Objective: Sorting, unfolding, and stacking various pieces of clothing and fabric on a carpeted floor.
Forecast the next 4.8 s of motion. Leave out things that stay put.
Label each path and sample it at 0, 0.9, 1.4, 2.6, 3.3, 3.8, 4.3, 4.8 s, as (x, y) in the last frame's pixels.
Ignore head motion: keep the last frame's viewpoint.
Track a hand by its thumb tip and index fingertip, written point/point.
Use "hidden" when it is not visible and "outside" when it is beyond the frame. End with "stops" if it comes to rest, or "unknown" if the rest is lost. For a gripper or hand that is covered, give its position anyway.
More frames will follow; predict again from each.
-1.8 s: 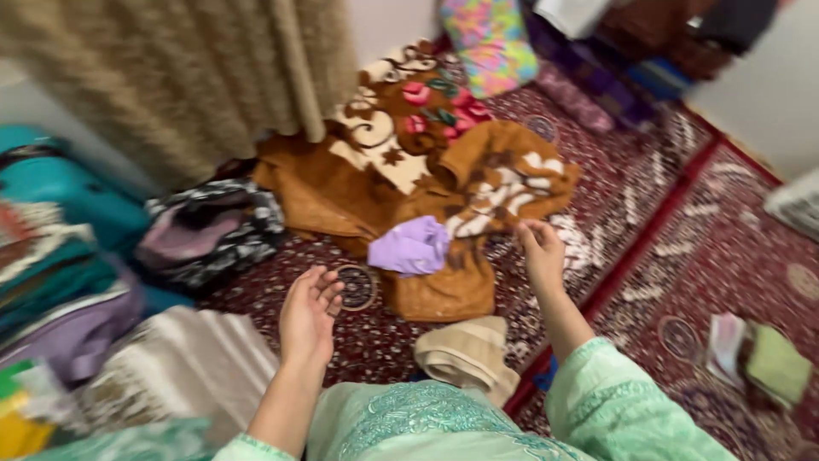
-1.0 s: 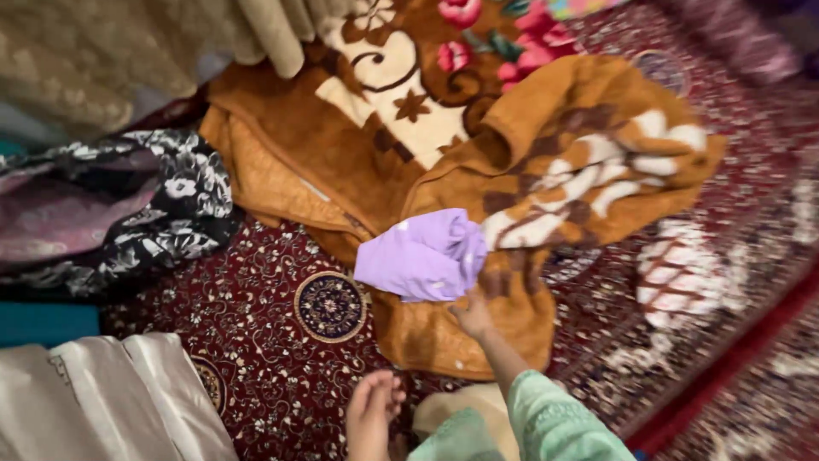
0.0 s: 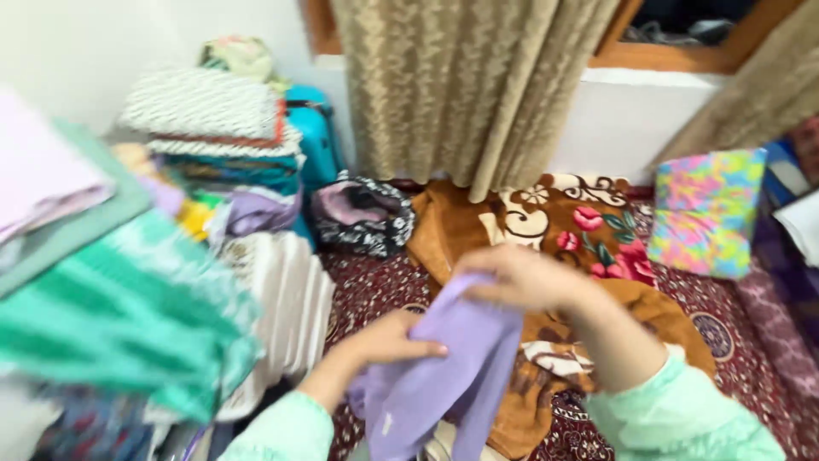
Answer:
lavender embroidered tunic: (442, 365) (295, 243) outside (169, 185) (132, 207) (137, 211) (91, 164) (65, 212)
left hand: (440, 350)/(441, 340) (207, 432)/(221, 405) outside (155, 289)/(138, 279) (56, 272)/(26, 282) outside outside outside
right hand: (472, 295)/(455, 285) (344, 77)/(329, 85) outside (342, 87)/(338, 80) (233, 125)/(243, 107) (244, 128)/(252, 113) outside outside

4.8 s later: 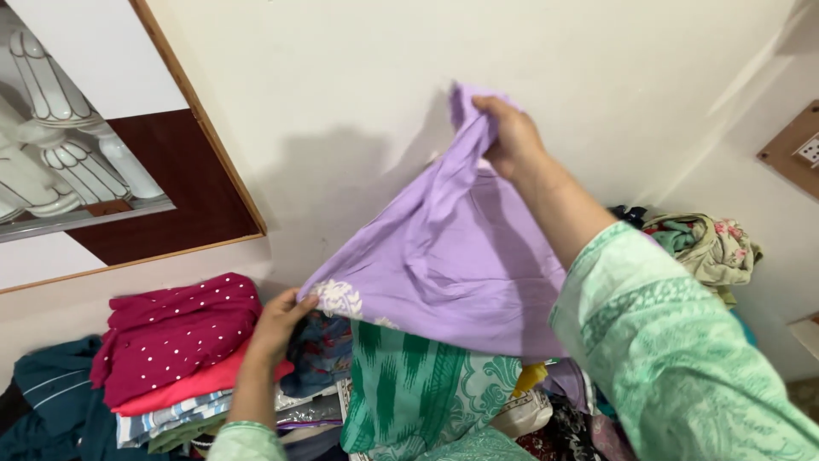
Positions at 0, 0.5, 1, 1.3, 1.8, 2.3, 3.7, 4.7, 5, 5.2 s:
lavender embroidered tunic: (454, 256) (482, 267) (473, 254) (491, 258) (519, 258) (526, 264) (512, 278) (509, 256) stops
left hand: (312, 297)/(316, 295) (376, 299)/(369, 276) (353, 295)/(352, 289) (341, 313)/(336, 311) (471, 331)/(452, 287) (418, 355)/(435, 323) (517, 190)/(502, 186) (469, 173)/(465, 169) (460, 190)/(457, 181) (458, 192)/(457, 183)
right hand: (475, 98)/(471, 102) (467, 100)/(469, 97) (443, 72)/(420, 49) (561, 151)/(565, 152) (575, 257)/(563, 248) (569, 260)/(570, 262) (535, 199)/(521, 194) (606, 207)/(598, 204) (616, 185)/(602, 181) (653, 196)/(645, 192)

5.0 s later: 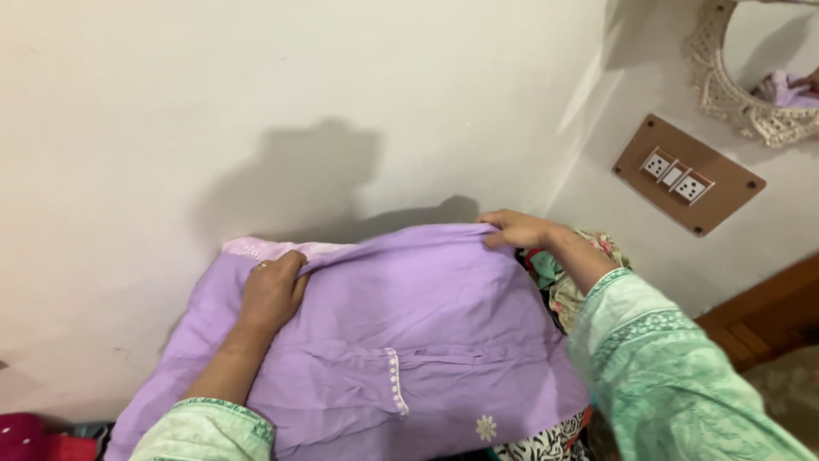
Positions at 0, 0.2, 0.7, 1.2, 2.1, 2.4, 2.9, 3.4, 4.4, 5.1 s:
lavender embroidered tunic: (377, 339) (382, 341) (390, 331) (398, 359) (364, 366) (360, 374) (342, 394) (378, 387) (387, 374) (397, 347)
left hand: (309, 274)/(303, 266) (309, 276)/(305, 266) (308, 269)/(304, 258) (308, 359)/(302, 346) (168, 285)/(176, 272) (58, 340)/(55, 322) outside (164, 459)/(178, 399) (218, 367)/(213, 334) outside/(192, 453)
right hand: (487, 244)/(474, 240) (531, 246)/(525, 240) (571, 267)/(567, 252) (587, 301)/(586, 294) (380, 312)/(382, 294) (389, 312)/(389, 300) (368, 356)/(359, 338) (361, 384)/(345, 388) (460, 339)/(458, 341) outside/(249, 370)

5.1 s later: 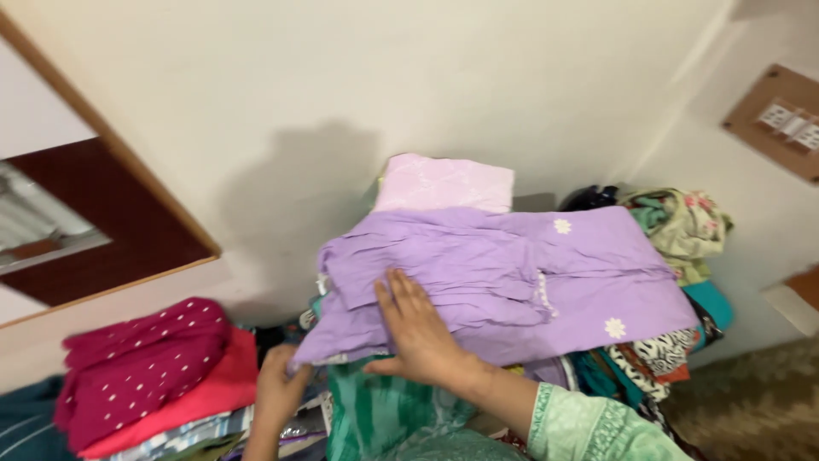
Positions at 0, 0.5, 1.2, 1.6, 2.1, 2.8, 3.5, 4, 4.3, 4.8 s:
lavender embroidered tunic: (493, 282) (512, 281) (609, 267) (589, 288) (593, 291) (632, 242) (736, 134) (678, 144) (452, 104) (292, 251)
black and white printed cloth with orange border: (663, 353) (663, 353) (663, 353) (663, 353) (663, 353) (576, 334) (598, 300) (663, 299) stops
left hand: (314, 374)/(310, 358) (374, 374)/(378, 365) (556, 345)/(552, 323) (566, 324)/(540, 282) (547, 314)/(538, 304) (585, 201)/(587, 183) outside/(739, 8) outside (254, 66)/(269, 47) (71, 211)/(61, 168)
right hand: (366, 370)/(377, 282) (391, 310)/(388, 276) (681, 234)/(635, 215) (675, 277)/(653, 269) (641, 297)/(667, 279) (630, 322)/(589, 318) (646, 335)/(643, 337) (623, 264)/(699, 230) (559, 266)/(584, 230) (482, 288)/(478, 269)

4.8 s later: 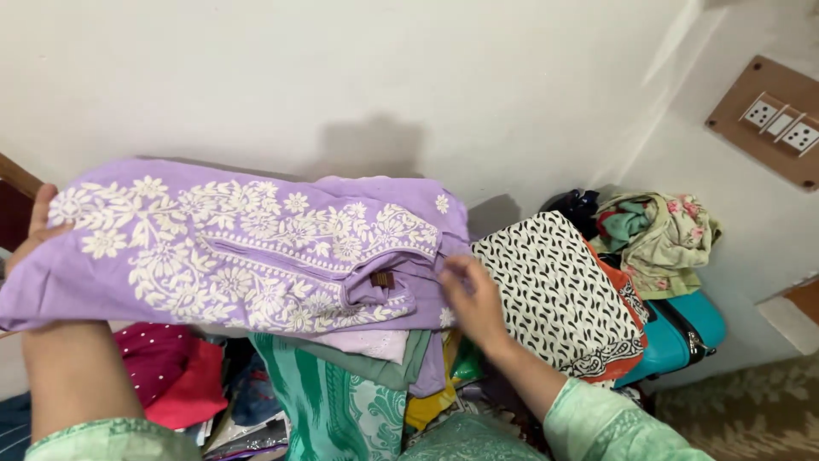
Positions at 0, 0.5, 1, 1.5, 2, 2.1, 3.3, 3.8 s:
lavender embroidered tunic: (256, 250) (265, 248) (275, 244) (231, 223) (377, 243) (384, 247) (435, 237) (320, 199)
left hand: (63, 212)/(57, 174) (101, 224)/(70, 188) (58, 198)/(69, 167) (67, 153)/(100, 137) (348, 248)/(353, 202) (352, 268)/(344, 217) (422, 249)/(420, 229) (267, 253)/(264, 226)
right hand: (437, 288)/(439, 269) (409, 192)/(425, 161) (416, 272)/(438, 284) (323, 294)/(313, 263) (445, 218)/(431, 221) (443, 225)/(436, 218) (506, 224)/(468, 221) (393, 187)/(382, 185)

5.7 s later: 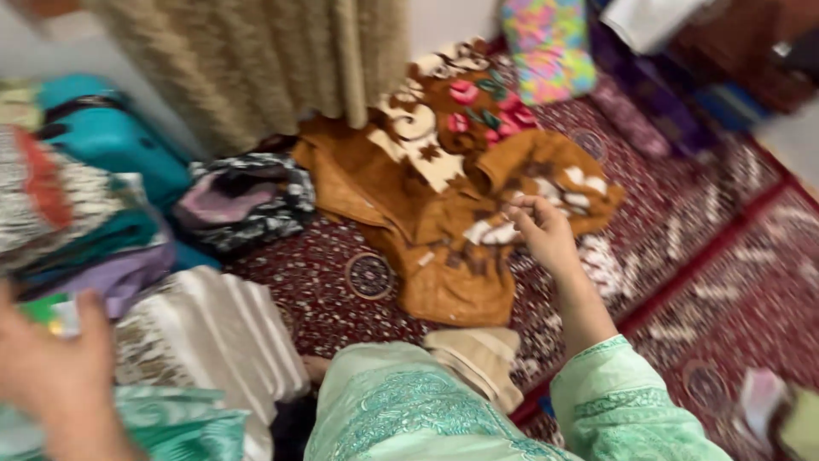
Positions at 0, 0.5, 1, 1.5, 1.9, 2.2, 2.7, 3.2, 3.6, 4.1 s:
white and brown patterned garment: (601, 266) (601, 266) (601, 266) (601, 266) (601, 266) (601, 266) (580, 261) (742, 199) outside outside
left hand: (85, 326)/(44, 341) (437, 221)/(418, 183) (552, 283)/(550, 261) (554, 291)/(553, 273) (585, 283)/(578, 266) (629, 288)/(623, 273) (613, 275)/(608, 266) (723, 229)/(718, 207) outside/(791, 190) outside
right hand: (515, 214)/(514, 210) (699, 348)/(695, 346) (646, 352)/(642, 351) (621, 317)/(626, 314) (631, 305)/(635, 298) (620, 292)/(620, 292) (590, 275)/(587, 280) (776, 211)/(752, 206) outside outside

